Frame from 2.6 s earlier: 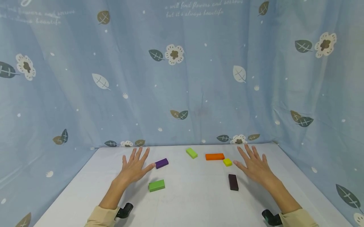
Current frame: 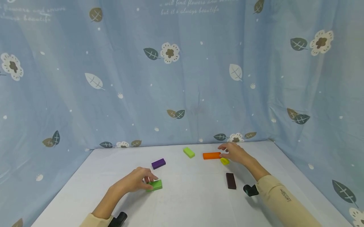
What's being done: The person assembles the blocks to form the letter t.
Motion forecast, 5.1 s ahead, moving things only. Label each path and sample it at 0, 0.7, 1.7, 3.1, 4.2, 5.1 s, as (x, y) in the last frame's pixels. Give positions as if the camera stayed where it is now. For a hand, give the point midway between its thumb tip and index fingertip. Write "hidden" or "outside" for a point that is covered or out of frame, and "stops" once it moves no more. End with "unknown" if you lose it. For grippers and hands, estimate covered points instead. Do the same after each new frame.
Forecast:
right hand: (219, 154) (216, 156) (213, 157) stops

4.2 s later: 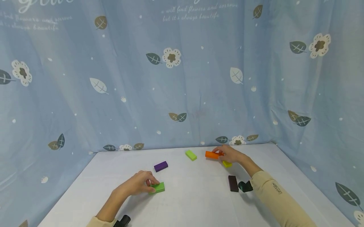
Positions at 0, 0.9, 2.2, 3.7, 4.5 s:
orange rectangular block: (213, 155) (213, 156) (209, 158) (202, 166) (199, 169)
right hand: (215, 157) (215, 157) (212, 160) (205, 170) (201, 173)

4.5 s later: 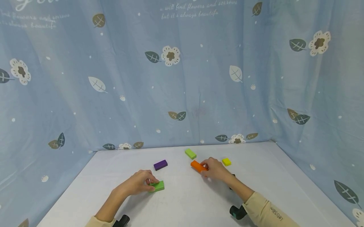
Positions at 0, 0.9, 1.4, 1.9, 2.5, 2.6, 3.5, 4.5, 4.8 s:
orange rectangular block: (198, 167) (196, 169) (194, 171) (195, 172) (195, 172) (194, 172) (195, 173) (193, 175) (191, 175)
right hand: (200, 171) (196, 174) (195, 175) (193, 175) (193, 172) (193, 173) (193, 176) (189, 176) (188, 177)

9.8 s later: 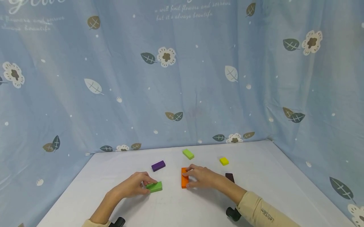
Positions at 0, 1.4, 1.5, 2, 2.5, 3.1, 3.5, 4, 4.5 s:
green rectangular block: (154, 187) (160, 176) (161, 176) (164, 172) (168, 168) (173, 166) (176, 164) stops
left hand: (151, 190) (156, 178) (157, 177) (161, 173) (165, 170) (171, 168) (173, 167) stops

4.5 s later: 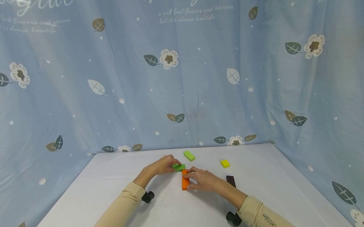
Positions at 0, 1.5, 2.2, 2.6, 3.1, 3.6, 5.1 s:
left hand: (176, 170) (177, 172) (178, 179) (177, 180) (180, 181) (182, 183) (182, 184)
right hand: (184, 186) (184, 185) (184, 185) (185, 186) (184, 183) (185, 182) (194, 164)

